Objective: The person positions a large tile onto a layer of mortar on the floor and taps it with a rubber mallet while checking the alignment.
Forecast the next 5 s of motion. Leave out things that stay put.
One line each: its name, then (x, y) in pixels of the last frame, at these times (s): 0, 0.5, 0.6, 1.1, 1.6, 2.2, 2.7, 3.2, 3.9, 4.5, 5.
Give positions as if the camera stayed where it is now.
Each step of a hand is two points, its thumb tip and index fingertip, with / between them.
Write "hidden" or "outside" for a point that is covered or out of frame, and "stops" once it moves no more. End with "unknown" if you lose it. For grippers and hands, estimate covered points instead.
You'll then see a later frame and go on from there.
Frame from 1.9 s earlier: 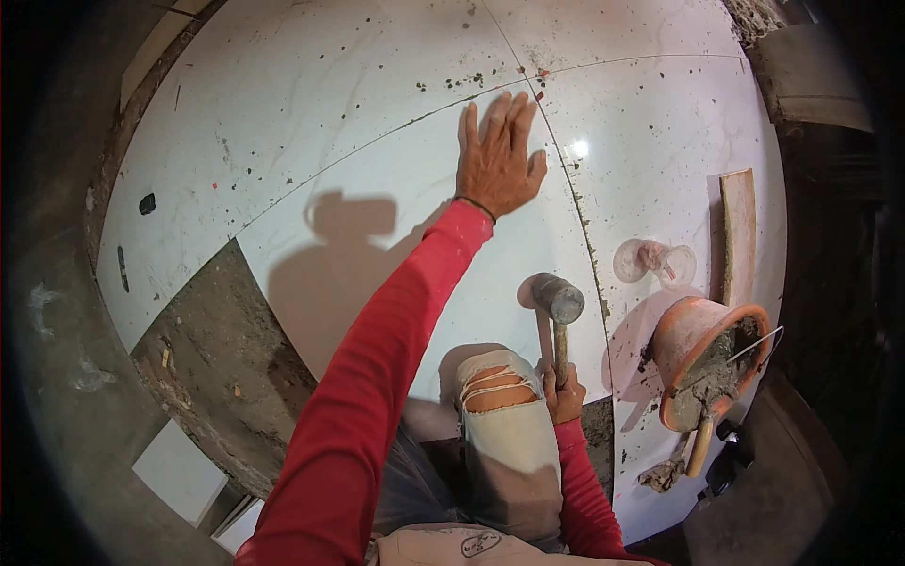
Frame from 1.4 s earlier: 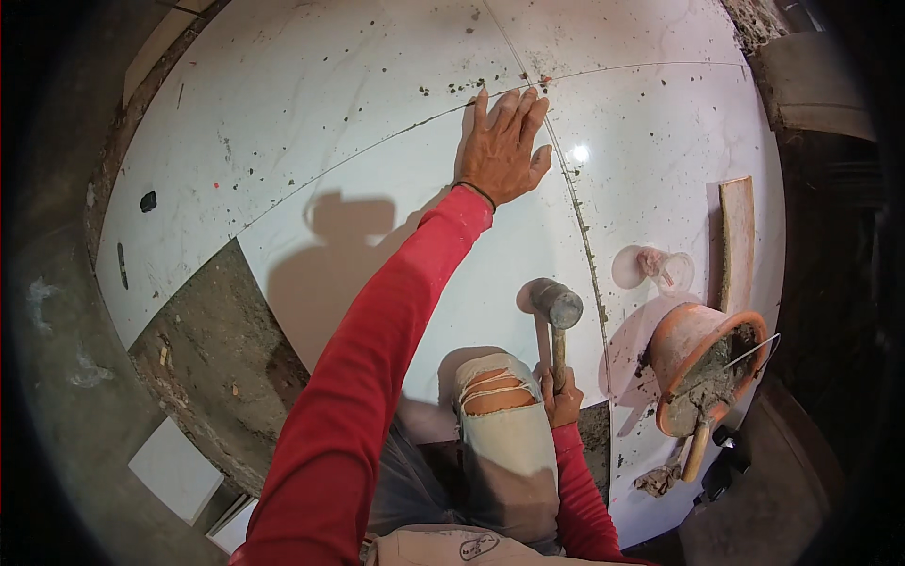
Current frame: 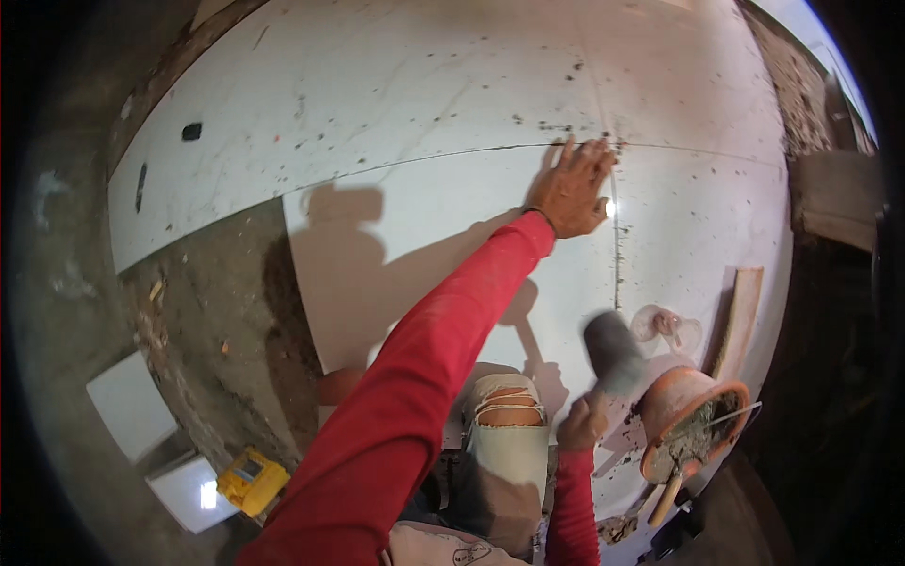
rubber mallet with wooden handle: (605, 379) (679, 360) (686, 392) (591, 289) (581, 270) (656, 416) (517, 298) (504, 418) (590, 491) (600, 413) (632, 506)
left hand: (606, 201)/(612, 152) (565, 210)/(562, 163) (514, 209)/(498, 164) (419, 209)/(386, 169) (417, 215)/(384, 175) (458, 307)/(426, 269) (446, 289)/(407, 259) (496, 329)/(495, 300) (554, 399)/(572, 381) (499, 368)/(493, 343) (504, 363)/(501, 340)
right hand: (581, 400)/(582, 395) (617, 395)/(606, 385) (612, 387)/(602, 372) (558, 315)/(560, 320) (559, 316)/(564, 297) (568, 391)/(573, 380) (520, 367)/(532, 366) (486, 469)/(490, 461) (566, 479)/(575, 474) (599, 401)/(597, 397) (613, 476)/(601, 466)

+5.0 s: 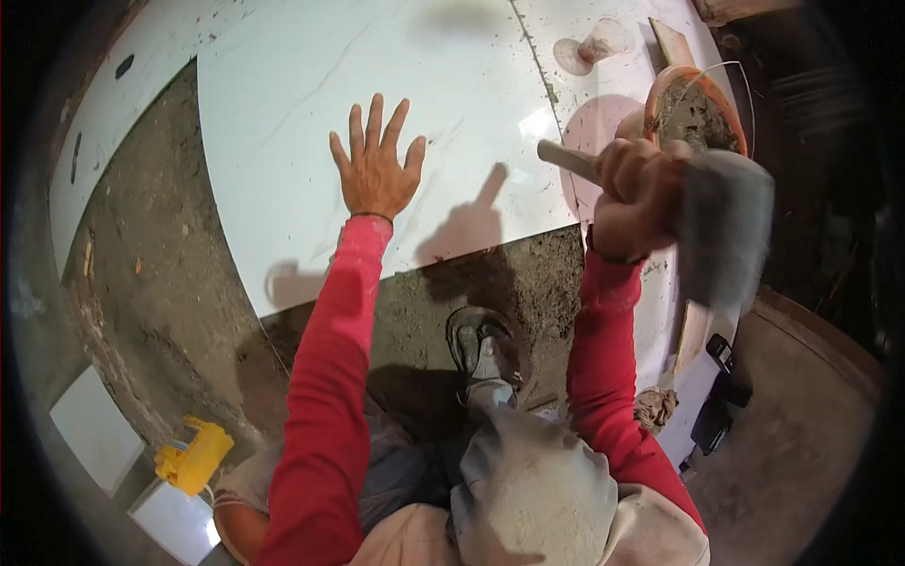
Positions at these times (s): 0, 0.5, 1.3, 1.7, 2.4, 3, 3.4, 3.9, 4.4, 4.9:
rubber mallet with wooden handle: (682, 201) (611, 124) (591, 213) (595, 188) (603, 189) (580, 212) (558, 208) (730, 267) (475, 237) (670, 196)
left hand: (420, 142)/(406, 103) (418, 139)/(403, 102) (434, 132)/(406, 95) (428, 128)/(398, 91) (419, 127)/(391, 95) (438, 132)/(412, 98) (407, 142)/(397, 110) (373, 154)/(363, 128) (380, 147)/(368, 123) (381, 150)/(367, 126)
right hand: (613, 135)/(591, 156) (568, 109)/(567, 128) (608, 265)/(594, 253) (584, 236)/(574, 238) (588, 248)/(573, 254) (572, 254)/(574, 257) (542, 265)/(545, 258) (620, 285)/(577, 262) (526, 293)/(535, 269) (570, 269)/(551, 261)

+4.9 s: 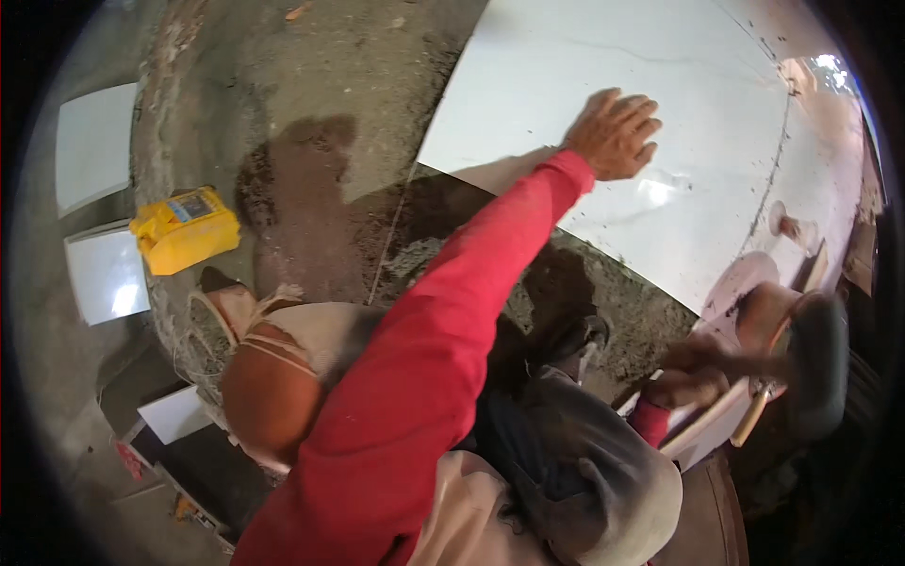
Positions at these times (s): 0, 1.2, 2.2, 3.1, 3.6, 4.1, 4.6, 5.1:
rubber mallet with wooden handle: (782, 368) (671, 307) (719, 411) (675, 290) (739, 115) (667, 24) (400, 10) (365, 52)
metal trowel with wooden handle: (764, 392) (764, 392) (764, 392) (764, 392) (767, 392) (745, 392) (601, 290) (499, 225)
left hand: (654, 151)/(657, 123) (660, 154)/(662, 128) (661, 147)/(667, 124) (643, 136)/(657, 116) (746, 174)/(733, 146) (664, 64)/(650, 52) (423, 45)/(431, 33) (385, 83)/(393, 65)
right hand: (704, 354)/(690, 336) (626, 329)/(634, 328) (656, 355)/(661, 329) (655, 308)/(661, 296) (758, 398)/(759, 411) (700, 423)/(723, 408) (600, 375)/(612, 339) (522, 292)/(512, 257)

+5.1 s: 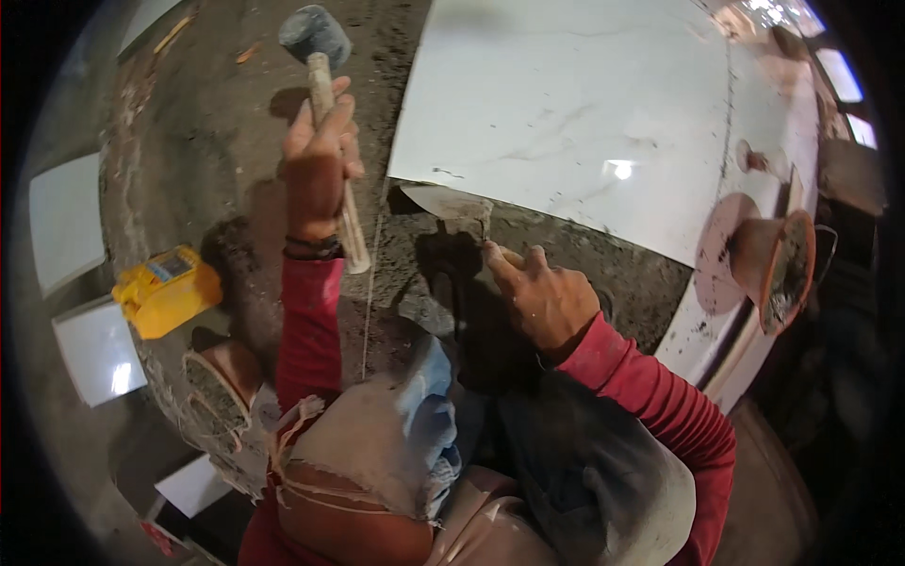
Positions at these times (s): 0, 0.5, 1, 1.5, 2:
rubber mallet with wooden handle: (320, 74) (362, 80) (361, 81) (360, 99) (397, 87)
metal trowel with wooden handle: (478, 221) (678, 288) (511, 227) (544, 245) (718, 327)
left hand: (344, 100)/(348, 84) (381, 112)/(384, 96) (381, 115)/(384, 101) (379, 127)/(382, 113) (407, 121)/(410, 104)
right hand: (515, 282)/(497, 249) (694, 351)/(694, 324) (552, 299)/(535, 262) (579, 320)/(561, 288) (707, 380)/(717, 354)

